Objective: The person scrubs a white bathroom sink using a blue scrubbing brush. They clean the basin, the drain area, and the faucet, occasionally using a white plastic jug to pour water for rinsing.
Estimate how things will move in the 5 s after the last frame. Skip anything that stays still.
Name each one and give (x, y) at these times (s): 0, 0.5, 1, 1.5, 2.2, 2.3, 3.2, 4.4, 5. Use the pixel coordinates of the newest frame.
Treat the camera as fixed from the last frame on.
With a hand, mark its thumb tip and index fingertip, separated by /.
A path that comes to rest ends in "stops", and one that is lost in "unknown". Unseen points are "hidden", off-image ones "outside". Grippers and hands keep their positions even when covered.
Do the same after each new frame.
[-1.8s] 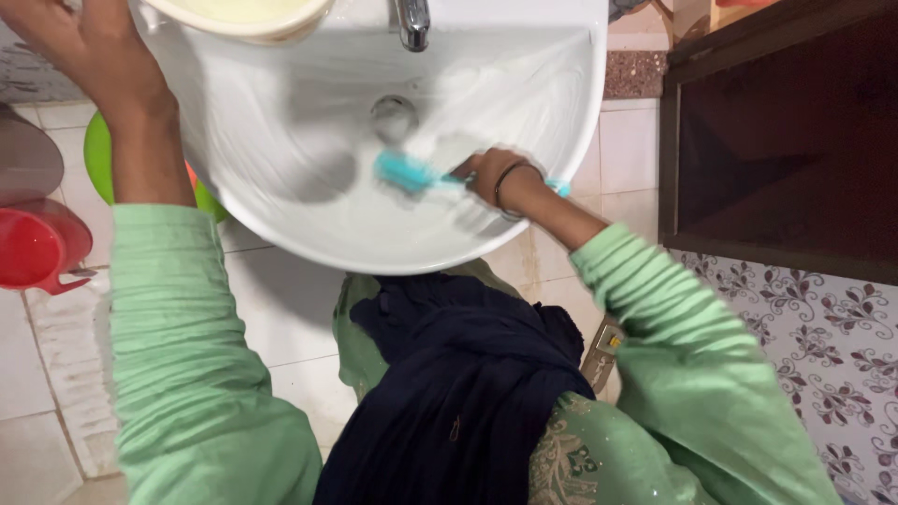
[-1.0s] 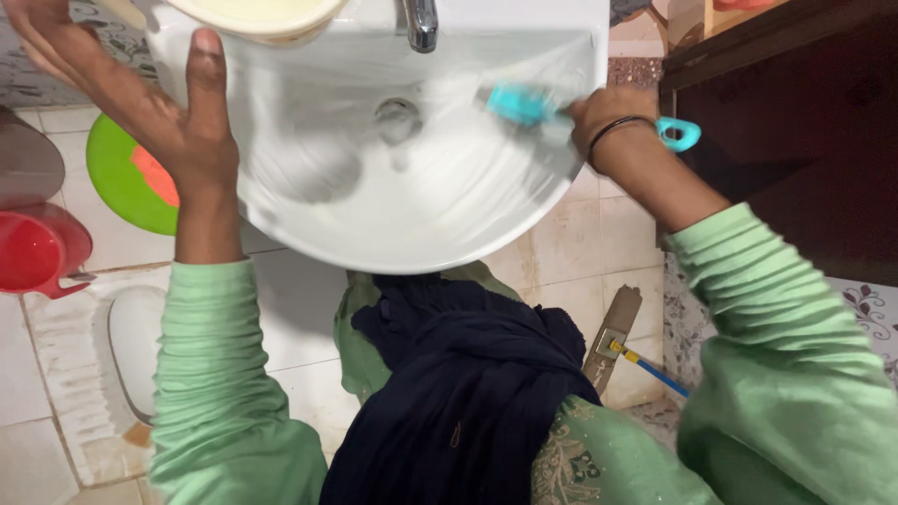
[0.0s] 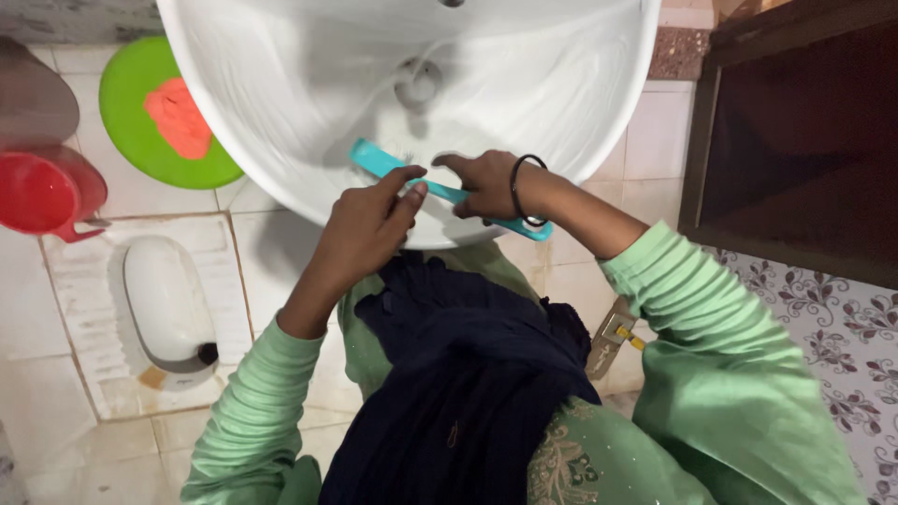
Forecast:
turquoise scrubbing brush: (446, 192) (368, 215) (407, 216) (326, 171) (466, 181) (460, 204) (254, 158) (299, 144) (268, 132)
left hand: (422, 190)/(424, 176) (376, 219)/(369, 194) (407, 227)/(402, 219) (341, 202)/(329, 174) (457, 183)/(450, 173) (444, 221)/(444, 194) (280, 190)/(262, 150) (313, 161)/(299, 131) (279, 138)/(266, 133)
right hand: (465, 212)/(444, 168) (534, 149)/(543, 109) (580, 104)/(580, 97) (578, 94)/(577, 85) (578, 94)/(578, 85) (579, 95)/(579, 86) (581, 96)/(580, 89) stops

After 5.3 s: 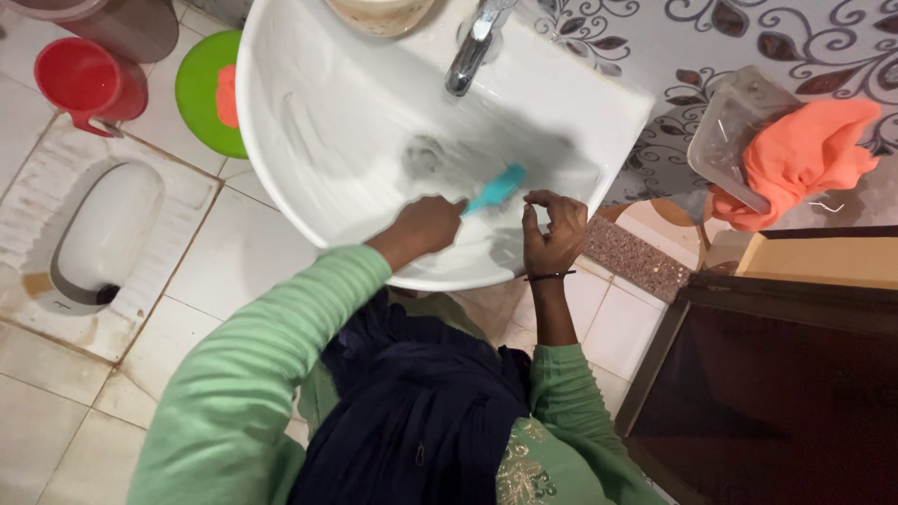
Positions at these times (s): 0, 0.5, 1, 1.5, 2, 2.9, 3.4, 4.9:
turquoise scrubbing brush: (456, 213) (355, 151) (318, 138) (259, 133) (253, 148) (335, 269) (281, 150) (391, 220)
left hand: (437, 215)/(449, 203) (350, 159)/(349, 154) (328, 154)/(327, 136) (274, 163)/(277, 141) (267, 170)/(271, 147) (319, 276)/(317, 260) (277, 180)/(289, 145) (375, 216)/(380, 212)

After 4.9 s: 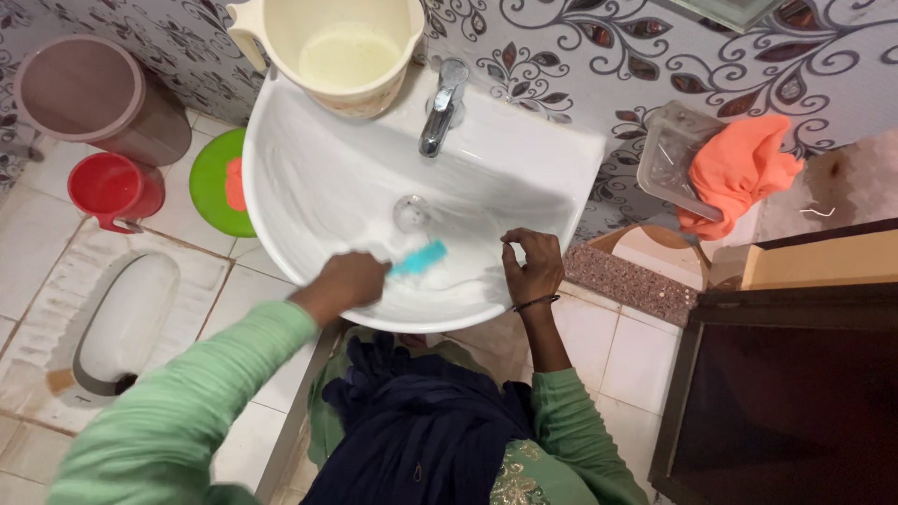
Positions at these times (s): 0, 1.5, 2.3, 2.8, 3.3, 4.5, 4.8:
turquoise scrubbing brush: (379, 275) (294, 175) (257, 164) (330, 224) (424, 285) (347, 275) (322, 216)
left hand: (363, 273)/(369, 268) (309, 187)/(306, 189) (275, 162)/(270, 168) (344, 227)/(338, 222) (406, 286)/(415, 276) (340, 278)/(348, 269) (326, 230)/(326, 219)

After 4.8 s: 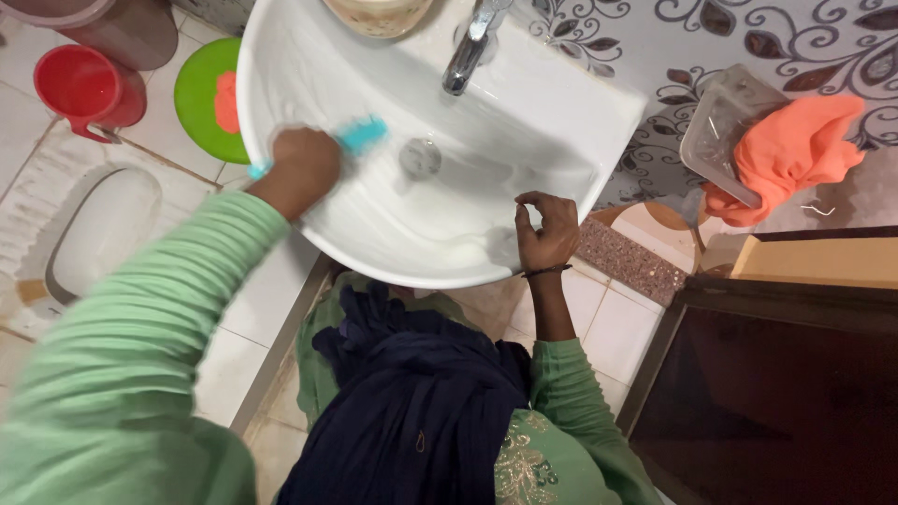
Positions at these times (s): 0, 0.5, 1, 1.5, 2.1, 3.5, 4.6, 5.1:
turquoise scrubbing brush: (320, 150) (411, 243) (395, 249) (300, 98) (288, 103) (422, 236) (333, 125) (354, 121)
left hand: (323, 167)/(324, 154) (394, 244)/(402, 238) (378, 253)/(384, 246) (305, 120)/(305, 97) (293, 122)/(292, 101) (248, 149)/(255, 132) (191, 112)/(180, 99) (196, 107)/(190, 94)
right hand: (522, 210)/(520, 204) (527, 210)/(525, 203) (522, 210)/(521, 204) (522, 211)/(520, 206) (526, 210)/(524, 203) (465, 257)/(449, 228) (375, 159)/(361, 131) (396, 153)/(379, 133)

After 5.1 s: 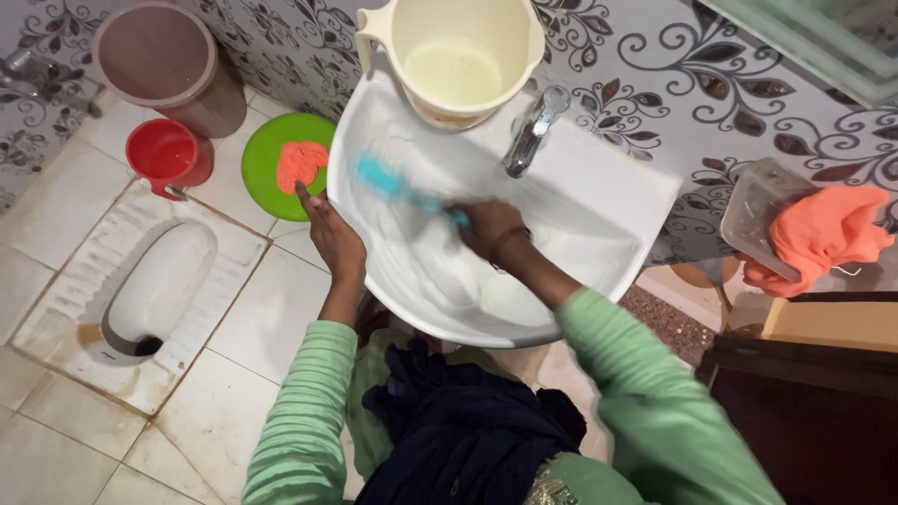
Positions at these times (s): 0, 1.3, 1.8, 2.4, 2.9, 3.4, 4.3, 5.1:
turquoise scrubbing brush: (432, 205) (450, 201) (445, 171) (460, 185) (449, 176) (493, 181) (495, 207) (461, 235)
left hand: (312, 198)/(297, 182) (338, 193)/(324, 180) stops
right hand: (469, 233)/(453, 215) (488, 236)/(468, 219) (484, 209)/(463, 187) (494, 212)/(474, 192) (485, 213)/(470, 188) (524, 219)/(515, 190) (516, 231)/(507, 207) (488, 256)/(471, 240)

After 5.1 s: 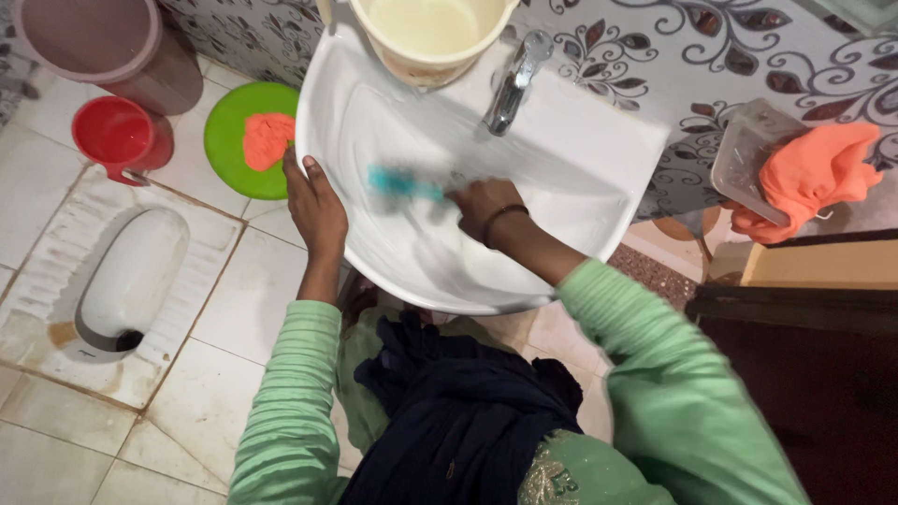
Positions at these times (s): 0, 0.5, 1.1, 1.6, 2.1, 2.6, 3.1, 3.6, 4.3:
turquoise scrubbing brush: (443, 195) (443, 167) (502, 204) (455, 172) (435, 163) (469, 181) (490, 242) (470, 240) (490, 240)
right hand: (473, 215)/(454, 200) (468, 198)/(453, 173) (522, 228)/(512, 217) (485, 208)/(464, 187) (465, 193)/(451, 172) (498, 206)/(475, 186) (517, 238)/(490, 224) (506, 240)/(480, 226) (514, 234)/(485, 223)

